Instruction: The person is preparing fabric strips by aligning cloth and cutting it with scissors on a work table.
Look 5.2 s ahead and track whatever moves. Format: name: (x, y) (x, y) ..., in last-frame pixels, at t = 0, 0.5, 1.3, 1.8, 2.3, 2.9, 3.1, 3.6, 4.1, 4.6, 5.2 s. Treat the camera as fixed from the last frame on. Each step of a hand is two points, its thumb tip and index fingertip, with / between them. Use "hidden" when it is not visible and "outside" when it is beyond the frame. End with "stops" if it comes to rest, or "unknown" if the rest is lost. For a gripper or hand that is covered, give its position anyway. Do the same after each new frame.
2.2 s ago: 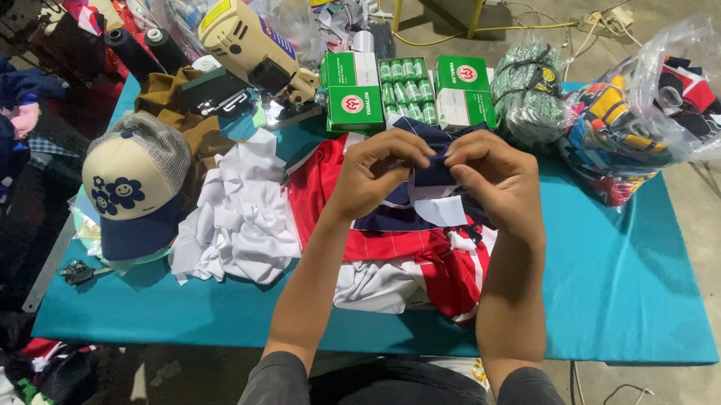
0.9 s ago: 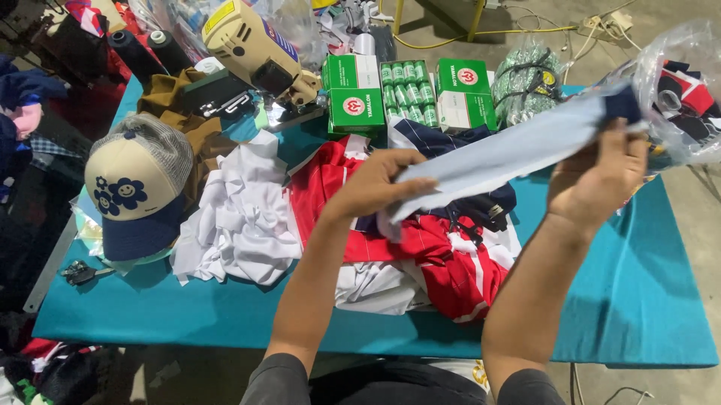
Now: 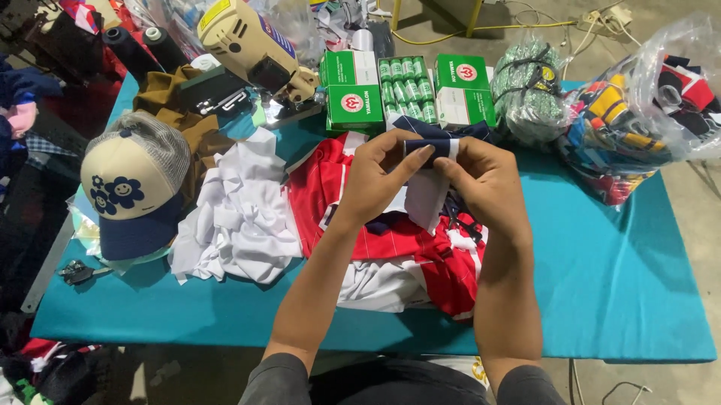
navy and white fabric strip: (428, 160) (428, 156) (426, 171) (438, 160) (431, 151) (430, 146) (431, 153) (431, 160) (428, 151) (424, 140) (429, 144)
left hand: (426, 155)/(429, 145) (431, 156)/(433, 145) (400, 159)/(422, 152) (425, 150)/(431, 145) (411, 138)/(420, 130) (421, 151)/(417, 132) (413, 149)/(418, 137) (403, 142)/(420, 123) (420, 142)/(420, 139) (407, 136)/(414, 106) (413, 144)/(420, 134)
right hand: (437, 161)/(433, 155) (437, 156)/(433, 152) (466, 155)/(441, 152) (446, 158)/(458, 133) (446, 151)/(465, 99) (444, 146)/(445, 136) (449, 147)/(445, 139) (445, 157)/(450, 139) (438, 160)/(437, 146) (432, 151)/(430, 145) (439, 151)/(435, 141)

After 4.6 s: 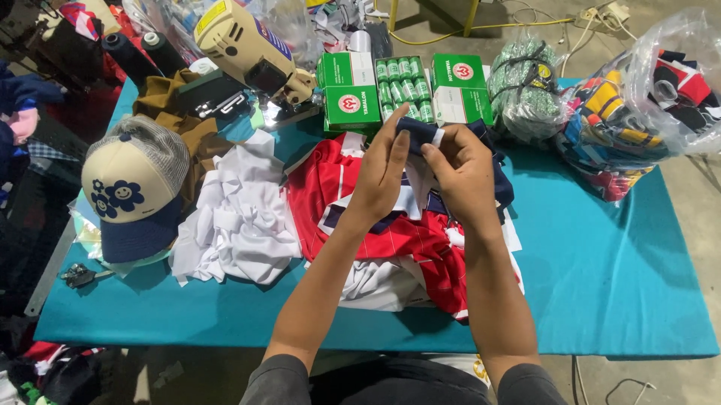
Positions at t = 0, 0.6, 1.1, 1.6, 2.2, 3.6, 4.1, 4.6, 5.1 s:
navy and white fabric strip: (419, 139) (424, 143) (423, 153) (426, 150) (425, 168) (438, 155) (430, 145) (423, 163) (420, 156)
left hand: (401, 136)/(408, 106) (408, 143)/(415, 133) (414, 143)/(419, 139) (422, 151)/(425, 144) (402, 157)/(424, 153) (425, 152)/(430, 138) (422, 154)/(422, 138) (396, 159)/(415, 146) (402, 141)/(422, 144)
right hand: (427, 150)/(425, 144) (434, 150)/(430, 140) (423, 166)/(418, 156) (429, 166)/(422, 154) (457, 157)/(439, 148) (441, 154)/(434, 150) (435, 155)/(432, 145) (455, 149)/(439, 141) (432, 154)/(446, 119)

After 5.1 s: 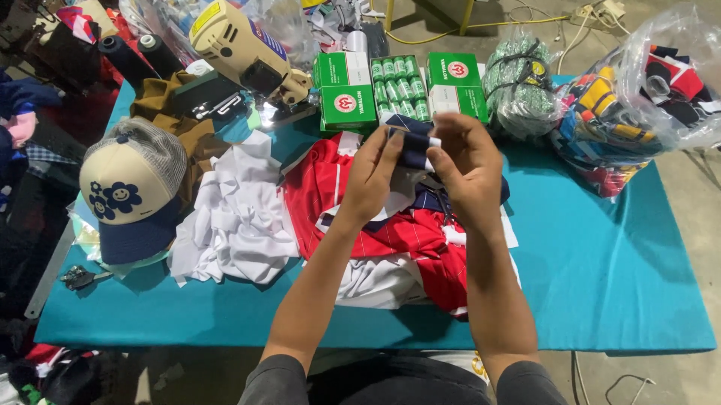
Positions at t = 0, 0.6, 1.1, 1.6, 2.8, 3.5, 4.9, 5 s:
navy and white fabric strip: (413, 153) (407, 149) (411, 141) (406, 151) (384, 141) (371, 135) (341, 118) (335, 118)
large black scissors: (444, 204) (444, 204) (444, 204) (444, 204) (444, 204) (447, 193) (417, 145) (408, 152)
left hand: (395, 139)/(415, 141) (387, 139)/(409, 134) (409, 148)/(410, 135) (397, 147)/(403, 138) (387, 136)/(384, 131) (376, 124)/(370, 121) (342, 109)/(341, 110) (337, 110)/(337, 111)
right hand: (425, 151)/(438, 117) (425, 150)/(438, 98) (418, 149)/(419, 141) (436, 143)/(422, 116) (470, 153)/(466, 148) (453, 222)/(459, 191) (417, 218)/(414, 172) (414, 221)/(405, 181)

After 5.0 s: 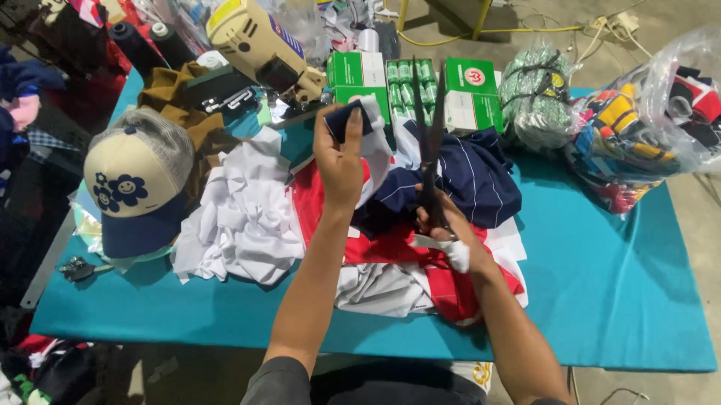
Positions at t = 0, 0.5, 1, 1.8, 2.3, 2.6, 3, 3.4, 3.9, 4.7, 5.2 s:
navy and white fabric strip: (354, 124) (369, 132) (370, 134) (374, 137) (397, 143) (402, 144) (400, 145) (406, 146) (412, 148) (427, 155) (424, 153)
large black scissors: (430, 163) (413, 187) (413, 186) (411, 192) (421, 183) (424, 181) (422, 179) (426, 180) (432, 179) (445, 177) (442, 179)
left hand: (356, 116)/(355, 116) (370, 130)/(365, 120) (374, 131)/(369, 121) (376, 135)/(372, 124) (396, 140)/(396, 132) (404, 143)/(402, 135) (402, 142)/(399, 135) (409, 142)/(408, 138) (417, 147)/(417, 140) (431, 153)/(429, 149) (430, 153)/(429, 147)
right hand: (428, 231)/(417, 188) (400, 248)/(415, 194) (399, 242)/(414, 201) (394, 243)/(405, 210) (404, 254)/(405, 201) (402, 247)/(410, 203) (400, 238)/(411, 205) (405, 244)/(411, 200) (407, 234)/(416, 199) (409, 235)/(422, 191) (408, 229)/(421, 197)

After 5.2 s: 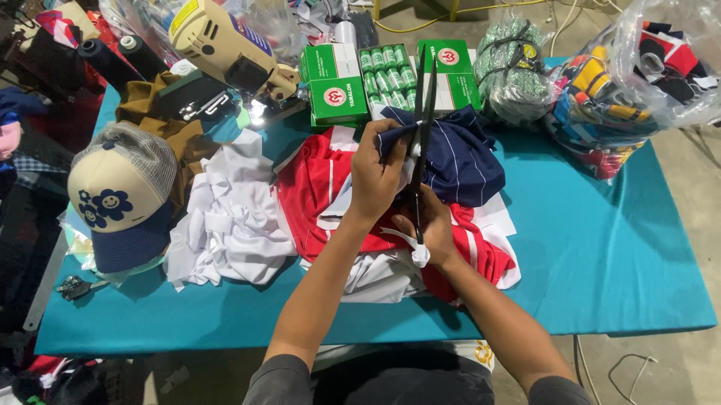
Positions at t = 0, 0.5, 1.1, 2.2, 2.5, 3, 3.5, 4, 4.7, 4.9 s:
navy and white fabric strip: (397, 138) (400, 139) (382, 134) (356, 126) (366, 130) (404, 167) stops
large black scissors: (419, 163) (421, 162) (412, 161) (424, 210) stops
left hand: (402, 137)/(401, 131) (404, 140)/(404, 132) (394, 130)/(387, 127) (365, 119)/(359, 115) (375, 122)/(368, 116) (411, 165)/(407, 159) stops
right hand: (391, 216)/(402, 184) (394, 224)/(406, 181) (388, 221)/(399, 191) (438, 152)/(437, 139) (431, 181)/(425, 175) (430, 133)/(428, 132) (429, 136)/(431, 135) (460, 109)/(461, 108) (449, 95)/(449, 95) (438, 98)/(437, 99)

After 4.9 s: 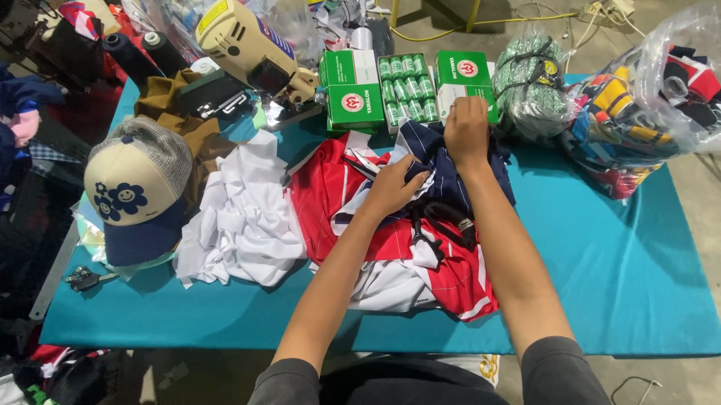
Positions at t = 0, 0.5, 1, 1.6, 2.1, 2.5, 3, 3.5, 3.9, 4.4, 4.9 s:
navy and white fabric strip: (417, 173) (417, 174) (416, 173) (417, 173) (421, 171) (409, 164) (402, 144) (415, 142) (414, 154) (418, 165) (391, 146)
left hand: (426, 172)/(420, 171) (427, 173)/(420, 172) (424, 172)/(420, 169) (424, 172)/(421, 168) (426, 172)/(422, 164) (410, 160)/(409, 146) (411, 138)/(404, 137) (418, 151)/(414, 133) (402, 155)/(407, 139) (401, 150)/(414, 119) (395, 137)/(394, 127)
right hand: (456, 107)/(455, 108) (468, 107)/(466, 106) (504, 110)/(499, 111) (486, 114)/(488, 119) (329, 160)/(329, 158) (337, 177)/(310, 157) (419, 160)/(421, 132) (432, 150)/(432, 141) (441, 148)/(434, 143) (437, 159)/(444, 146) (448, 219)/(450, 216)

